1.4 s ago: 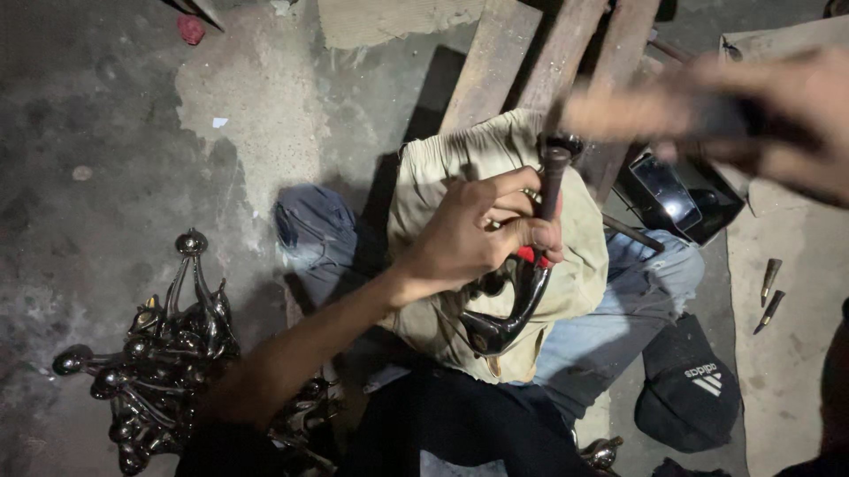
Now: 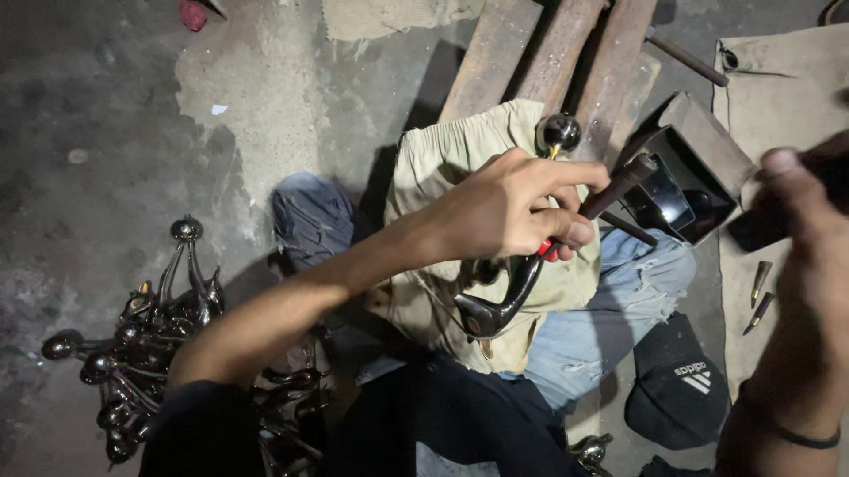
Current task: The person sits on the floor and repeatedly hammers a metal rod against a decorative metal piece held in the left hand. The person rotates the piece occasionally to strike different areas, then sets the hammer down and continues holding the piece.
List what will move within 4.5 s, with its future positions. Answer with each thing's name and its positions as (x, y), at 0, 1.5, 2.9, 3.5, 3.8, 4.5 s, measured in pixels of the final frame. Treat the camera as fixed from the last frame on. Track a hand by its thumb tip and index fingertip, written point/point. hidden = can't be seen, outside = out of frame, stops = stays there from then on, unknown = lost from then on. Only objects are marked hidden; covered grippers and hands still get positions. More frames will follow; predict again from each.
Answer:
wooden block mallet: (793, 201) (805, 238) (667, 82) (717, 119) (828, 186) (807, 245)
metal rod punch with red band: (600, 201) (603, 236) (540, 192) (579, 218) (601, 218) (619, 252)
left hand: (585, 227)/(606, 176) (571, 244)/(613, 231) (547, 222)/(549, 207) (562, 234)/(585, 212) (564, 237)/(603, 205) (569, 247)/(612, 246)
right hand: (762, 182)/(745, 191) (756, 275)/(780, 233) (655, 158)/(645, 80) (654, 184)/(689, 110) (777, 183)/(828, 144) (745, 248)/(782, 219)

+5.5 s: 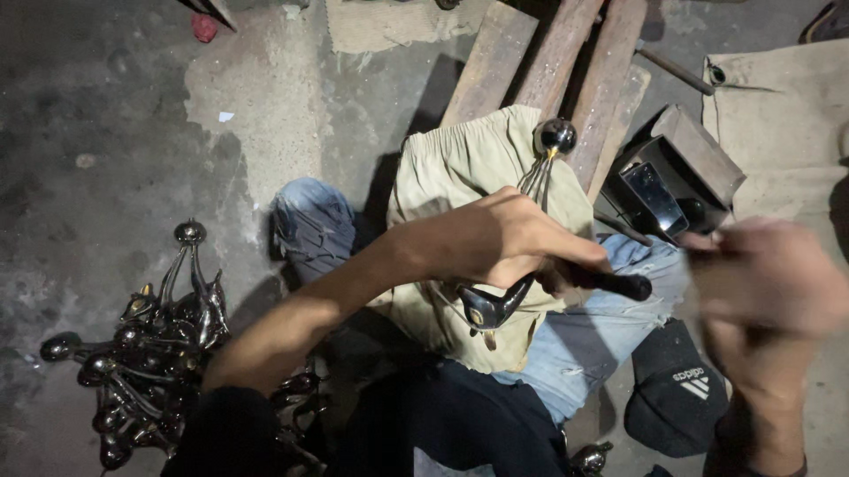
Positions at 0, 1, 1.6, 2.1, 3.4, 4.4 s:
wooden block mallet: (756, 285) (626, 130) (594, 116) (671, 46) (791, 162) (725, 73)
metal rod punch with red band: (604, 280) (543, 200) (528, 195) (524, 202) (563, 237) (534, 212)
left hand: (569, 265)/(598, 275) (549, 226)/(551, 222) (538, 220)/(538, 209) (536, 231)/(535, 218) (547, 243)/(570, 243) (531, 238)/(535, 232)
right hand: (678, 264)/(721, 219) (666, 157)/(644, 70) (652, 140)/(618, 61) (655, 117)/(672, 16) (740, 195)/(731, 161) (660, 130)/(699, 6)

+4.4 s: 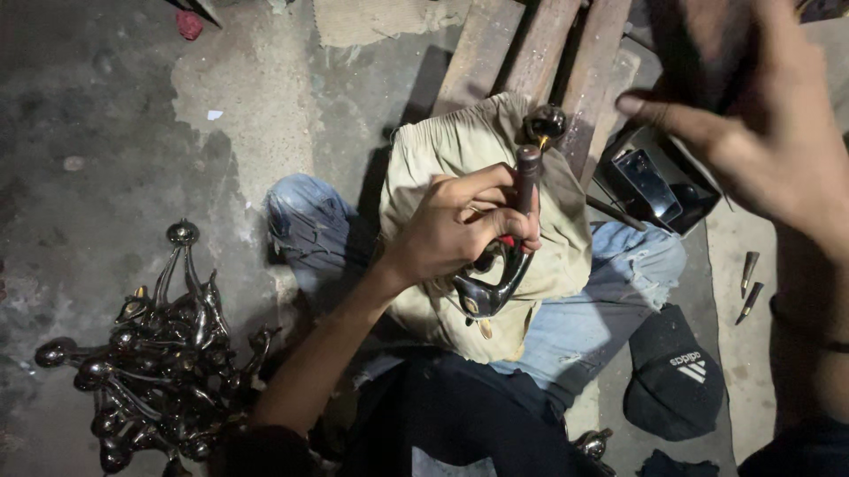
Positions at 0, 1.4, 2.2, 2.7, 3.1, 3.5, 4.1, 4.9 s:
wooden block mallet: (710, 46) (746, 144) (767, 240) (772, 295) (767, 266) (772, 216) (762, 174) (670, 165)
metal rod punch with red band: (525, 196) (575, 223) (608, 249) (591, 274) (577, 270) (542, 229) (548, 222) (542, 225)
left hand: (524, 223)/(527, 217) (545, 236)/(570, 216) (567, 251)/(604, 241) (537, 254)/(594, 267) (541, 255)/(578, 269) (531, 237)/(542, 243) (532, 233)/(558, 230) (526, 231)/(556, 222)
right hand: (648, 108)/outside (670, 201)/(696, 131) (723, 268)/(753, 216) (721, 275)/(736, 262) (711, 283)/(727, 252) (730, 267)/(728, 215) (718, 213)/(710, 175) (731, 189)/(702, 155)

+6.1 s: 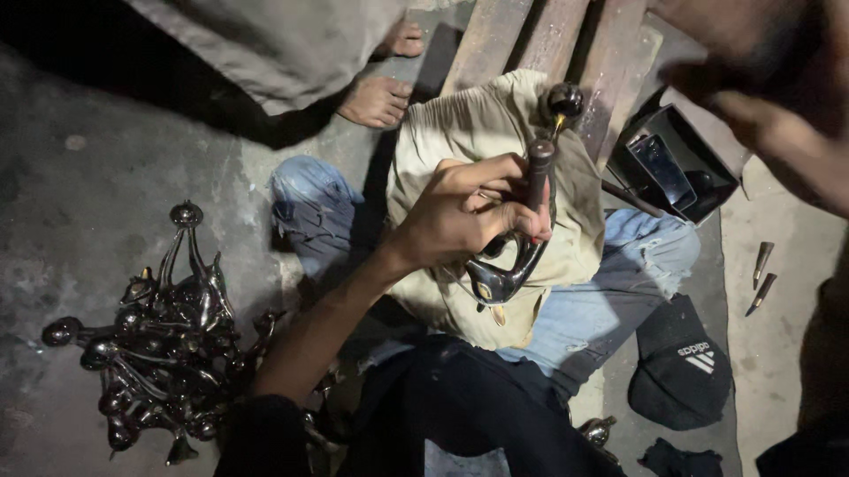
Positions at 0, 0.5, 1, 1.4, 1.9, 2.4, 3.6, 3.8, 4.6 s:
wooden block mallet: (756, 46) (778, 146) (823, 207) (746, 216) (813, 271) (838, 291) (733, 247) (749, 235) (775, 149)
metal rod punch with red band: (537, 188) (565, 206) (603, 215) (621, 226) (619, 263) (591, 275) (490, 161) (482, 165) (509, 189)
dark metal cat figurine with ball: (531, 248) (528, 252) (525, 260) (522, 267) (520, 265) (524, 259) (543, 219) (543, 219) (538, 231)
left hand: (535, 219)/(534, 206) (561, 241)/(569, 216) (577, 249)/(599, 217) (571, 230)/(615, 217) (561, 258)/(616, 256) (557, 261)/(595, 268) (504, 187)/(499, 167) (501, 191)/(491, 167) (526, 221)/(525, 202)
right hand: (701, 105)/(673, 26) (708, 203)/(773, 112) (768, 248)/(792, 194) (737, 268)/(748, 192) (759, 255)/(777, 245) (762, 273)/(804, 244) (684, 220)/(707, 219) (702, 214)/(724, 213) (677, 180)/(708, 158)

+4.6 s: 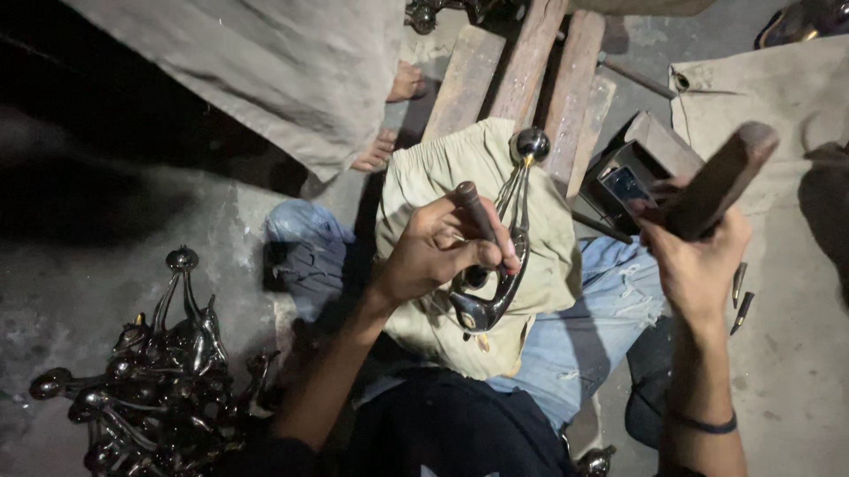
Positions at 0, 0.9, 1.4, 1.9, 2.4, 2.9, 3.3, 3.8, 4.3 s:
wooden block mallet: (716, 183) (617, 134) (563, 112) (552, 158) (636, 179) (671, 164) (631, 149) (588, 77) (536, 63)
metal rod punch with red band: (484, 228) (487, 226) (488, 226) (491, 230) (532, 244) (534, 250) (519, 243) (500, 230) (479, 227)
dark metal cat figurine with ball: (513, 265) (510, 270) (511, 273) (508, 276) (507, 282) (508, 283) (507, 282) (508, 279) (511, 273)
left hand: (502, 256)/(500, 239) (501, 252)/(500, 240) (504, 256)/(502, 242) (501, 256)/(496, 238) (520, 259)/(542, 251) (505, 261)/(537, 248) (508, 258)/(527, 247) (504, 262)/(506, 246) (496, 255)/(491, 242)
right hand: (637, 212)/(661, 193) (606, 180)/(627, 121) (628, 160)/(597, 99) (629, 166)/(596, 110) (658, 225)/(650, 146) (670, 218)/(651, 136) (638, 183)/(632, 113) (609, 147)/(592, 79) (586, 132)/(550, 67)

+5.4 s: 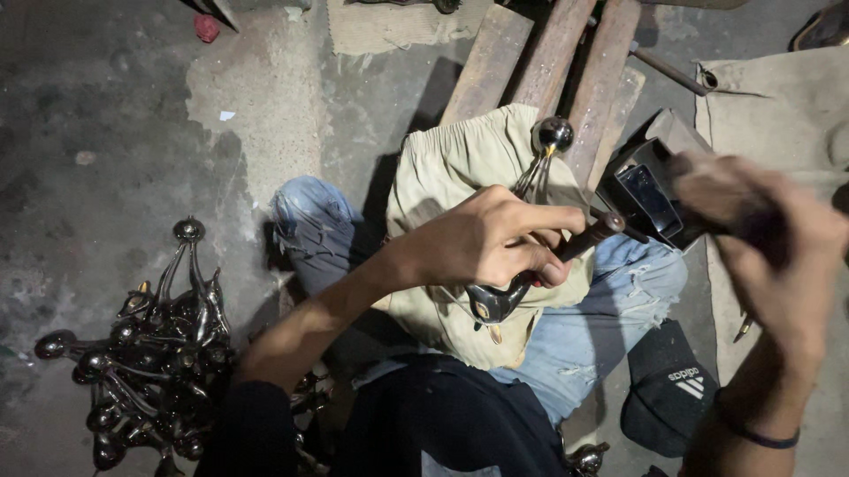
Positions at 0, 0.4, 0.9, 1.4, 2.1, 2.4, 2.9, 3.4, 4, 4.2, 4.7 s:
wooden block mallet: (732, 201) (785, 218) (788, 237) (774, 259) (756, 272) (799, 264) (678, 253) (678, 260) (831, 219) (651, 236) (517, 336)
metal rod punch with red band: (580, 244) (587, 248) (593, 245) (597, 263) (573, 254) (575, 262) (507, 196) (569, 249) (581, 250) (573, 252) (514, 202)
dark metal cat figurine with ball: (523, 278) (522, 279) (524, 278) (521, 281) (522, 278) (521, 280) (534, 255) (522, 277) (524, 284) (526, 285) (535, 267)
left hand: (552, 258)/(585, 239) (559, 268)/(587, 243) (562, 266)/(595, 233) (550, 264)/(591, 257) (546, 277)/(570, 258) (546, 272)/(582, 263) (515, 229)/(521, 211) (560, 267)/(572, 257) (553, 277)/(572, 253) (557, 272)/(561, 260) (538, 229)/(530, 209)
right hand: (715, 232)/(736, 186) (723, 240)/(771, 179) (733, 246)/(806, 196) (714, 270)/(763, 220) (673, 258)/(729, 225) (753, 260)/(776, 233) (673, 284)/(700, 219) (660, 282)/(692, 237) (730, 224)/(821, 153) (678, 284)/(690, 219) (521, 350)/(533, 291)

